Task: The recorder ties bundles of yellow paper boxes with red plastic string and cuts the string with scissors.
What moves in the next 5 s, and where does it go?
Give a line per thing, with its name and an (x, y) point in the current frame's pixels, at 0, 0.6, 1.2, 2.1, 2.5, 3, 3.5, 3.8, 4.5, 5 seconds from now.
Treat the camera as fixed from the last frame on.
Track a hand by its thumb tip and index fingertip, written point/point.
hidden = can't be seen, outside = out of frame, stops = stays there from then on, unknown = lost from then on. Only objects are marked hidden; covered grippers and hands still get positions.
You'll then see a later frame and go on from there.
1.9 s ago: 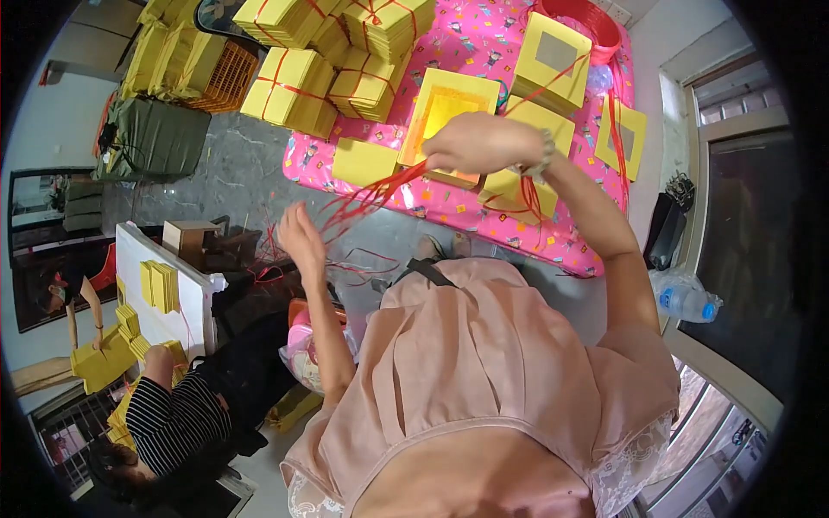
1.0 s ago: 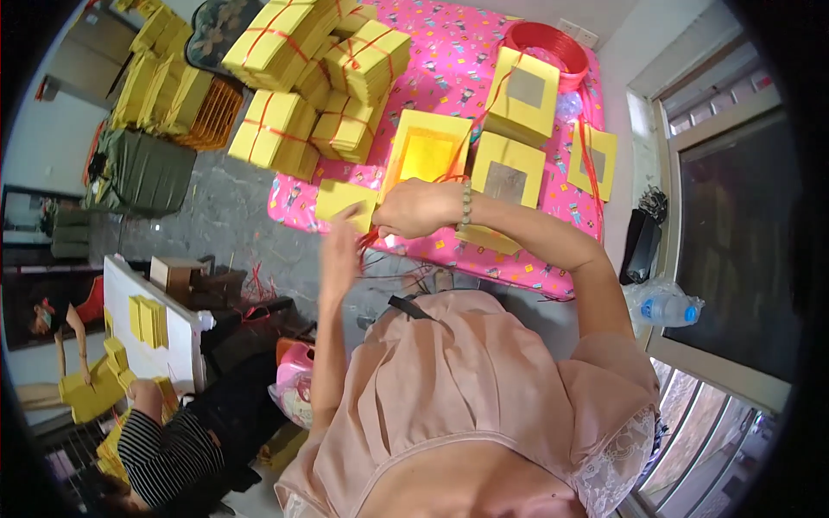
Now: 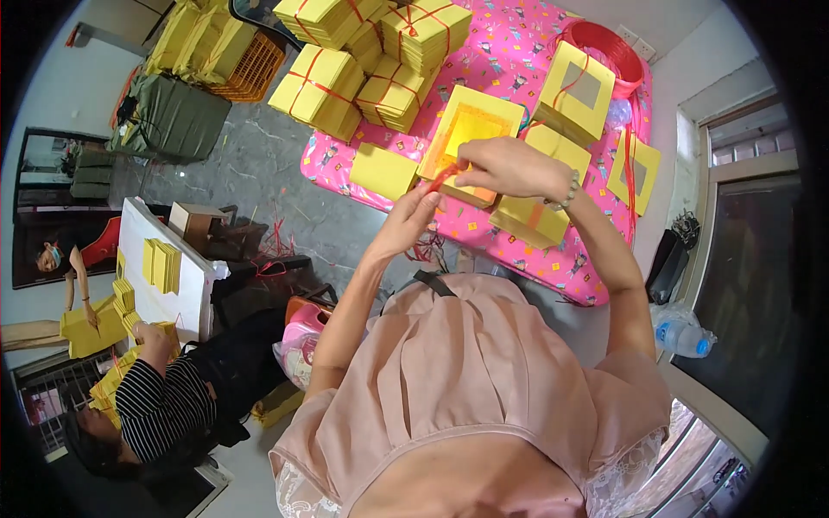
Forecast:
bunch of red plastic string: (442, 180) (436, 147) (356, 221) (349, 237) (394, 221) (471, 175) (438, 166) (397, 210) (378, 245) (361, 257)
teal-handled scissors: (525, 119) (525, 119) (525, 119) (525, 119) (525, 119) (525, 119) (432, 58) (296, 229) (228, 301) (144, 345)
left hand: (437, 194)/(444, 209) (442, 166)/(448, 155) (234, 192)/(263, 194) (356, 243)/(369, 251) (401, 228)/(412, 237) (464, 186)/(461, 184) (441, 176)/(451, 186) (402, 213)/(417, 219) (381, 244)/(397, 248) (301, 229)/(318, 234)
right hand: (470, 180)/(474, 172) (446, 154)/(439, 149) (466, 244)/(478, 252) (522, 90)/(524, 88) (519, 107)/(522, 110) (516, 88)/(518, 87) (460, 42)/(464, 39) (297, 209)/(293, 200) (239, 273)/(233, 268) (335, 214)/(328, 219)

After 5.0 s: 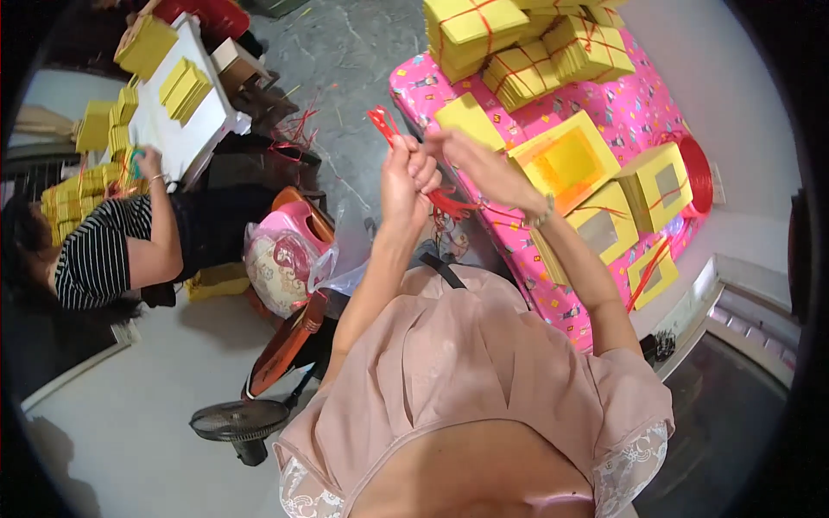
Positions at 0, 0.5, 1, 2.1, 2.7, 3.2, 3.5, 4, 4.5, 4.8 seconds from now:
bunch of red plastic string: (440, 198) (440, 214) (479, 191) (454, 155) (482, 165) (470, 210) (511, 163) (541, 143) (443, 147) (447, 169)
left hand: (396, 134)/(412, 150) (285, 147)/(291, 158) (475, 149)/(464, 166) (358, 140)/(358, 150) (427, 139)/(415, 157) (533, 169)/(529, 192) (526, 168)/(519, 188) (538, 149)/(540, 161) (329, 34)/(338, 52) (415, 116)/(410, 102)
right hand: (447, 144)/(429, 143) (553, 248)/(550, 262) (488, 172)/(498, 186) (539, 190)/(541, 191) (539, 192)/(546, 189) (528, 192)/(530, 189) (565, 176)/(564, 173) (544, 162)/(543, 146) (487, 198)/(482, 200) (475, 184)/(479, 185)

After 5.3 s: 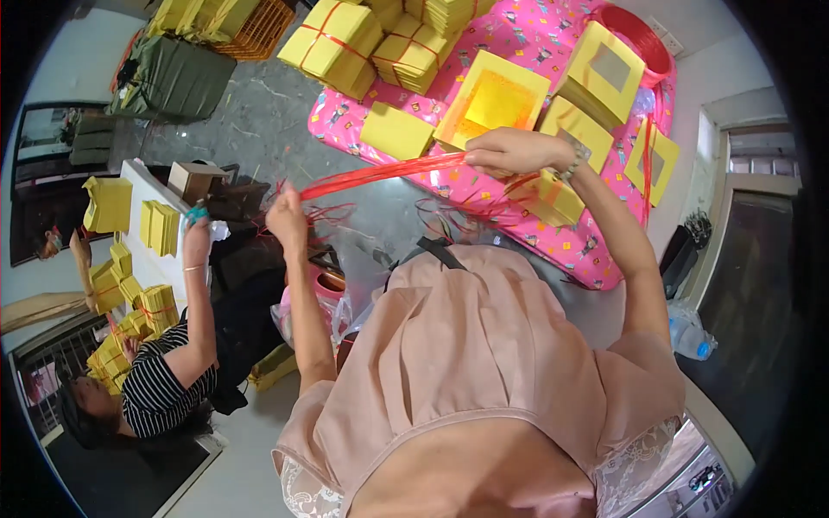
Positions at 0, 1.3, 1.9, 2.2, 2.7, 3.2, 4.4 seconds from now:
bunch of red plastic string: (376, 174) (432, 189) (439, 178) (443, 185) (452, 178) (463, 150) (349, 171)
left hand: (297, 182)/(300, 202) (416, 184)/(418, 178) (406, 176)/(408, 180) (424, 182)/(424, 195) (443, 155)/(449, 150) (453, 152)/(456, 182) (248, 153)/(271, 151)
right hand: (467, 161)/(483, 168) (448, 181)/(461, 178) (472, 169)/(486, 171) (464, 179)/(474, 177) (464, 170)/(473, 166) (505, 131)/(510, 132) (421, 190)/(428, 198)

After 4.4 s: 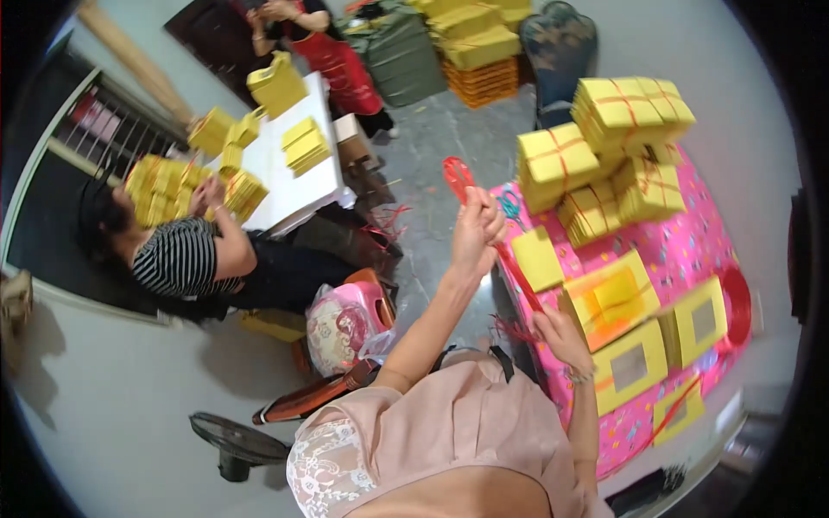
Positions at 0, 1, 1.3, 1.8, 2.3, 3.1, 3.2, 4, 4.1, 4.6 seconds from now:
bunch of red plastic string: (512, 265) (534, 302) (518, 301) (541, 308) (530, 330) (548, 333) (546, 333) (543, 333) (542, 339) (547, 349)
left hand: (465, 188)/(483, 205) (506, 266)/(487, 279) (452, 255)/(444, 259) (499, 277)/(478, 292) (530, 296)/(520, 315) (604, 313)/(597, 320) (604, 309)/(597, 317) (581, 290)/(586, 284) stops
right hand: (537, 316)/(534, 325) (569, 331)/(569, 340) (589, 339)/(592, 345) (579, 335)/(580, 336) (537, 342)/(545, 340) (496, 351)/(499, 347) (495, 349)/(498, 345) (601, 294)/(603, 283) (596, 295)/(601, 282) (593, 300)/(597, 299)

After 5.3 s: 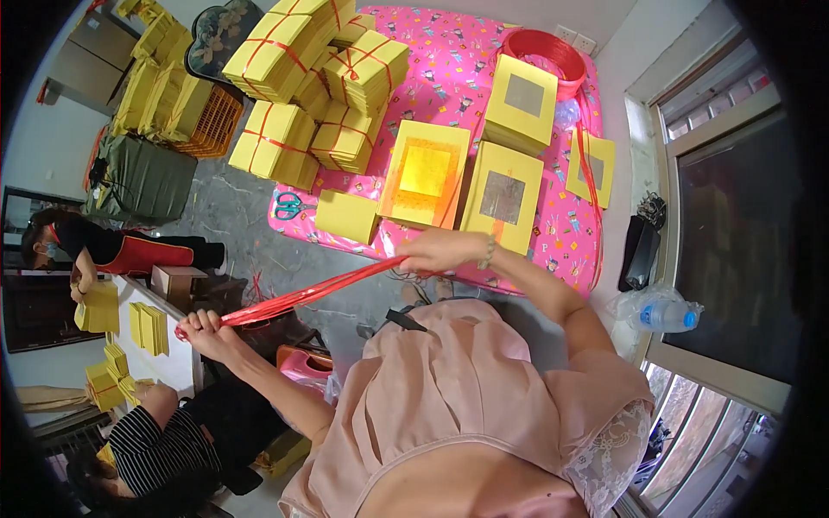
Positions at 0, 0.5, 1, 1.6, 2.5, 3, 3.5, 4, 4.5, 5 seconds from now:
bunch of red plastic string: (317, 290) (299, 258) (332, 266) (290, 193) (322, 244) (304, 203) (378, 207) (392, 142) (353, 115) (347, 109)
left hand: (177, 318)/(189, 322) (271, 292)/(252, 289) (317, 229)/(322, 246) (201, 299)/(218, 312) (273, 344)/(285, 354) (250, 335)/(266, 345) (312, 329)/(311, 341) (419, 127)/(412, 110) (348, 138)/(355, 152) (341, 135)/(350, 147)
right hand: (403, 269)/(407, 264) (315, 240)/(325, 226) (324, 247)/(326, 239) (376, 123)/(374, 119) (369, 194)/(377, 202) (403, 89)/(417, 107) (437, 102)/(453, 108) (406, 121)/(420, 126) (460, 62)/(460, 61) (481, 106)/(477, 102)

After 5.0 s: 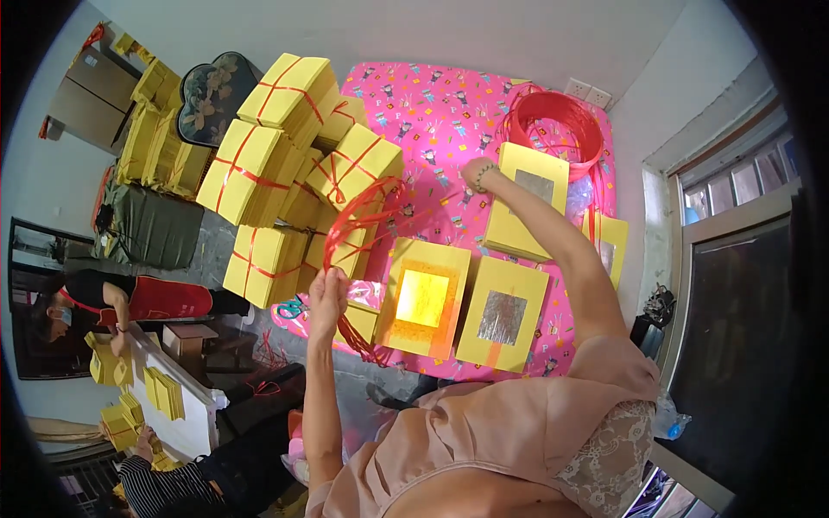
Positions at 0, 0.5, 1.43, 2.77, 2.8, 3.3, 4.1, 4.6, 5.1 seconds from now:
bunch of red plastic string: (337, 236) (368, 233) (368, 393) (346, 375) (347, 372) (379, 398) (353, 412) (344, 406) (368, 402)
left hand: (333, 267)/(343, 279) (360, 267)/(369, 279) (370, 394)/(375, 407) (355, 368)/(378, 367) (353, 365)/(377, 360) (348, 359)/(362, 345) (284, 383)/(259, 371) (272, 404)/(283, 415) (352, 390)/(355, 403)
right hand: (486, 195)/(482, 189) (493, 99)/(492, 89) (385, 389)/(357, 381) (378, 351)/(376, 342) (373, 348)/(371, 342) (364, 358)/(339, 344) (376, 415)/(393, 408) (409, 408)/(426, 408) (374, 414)/(388, 402)

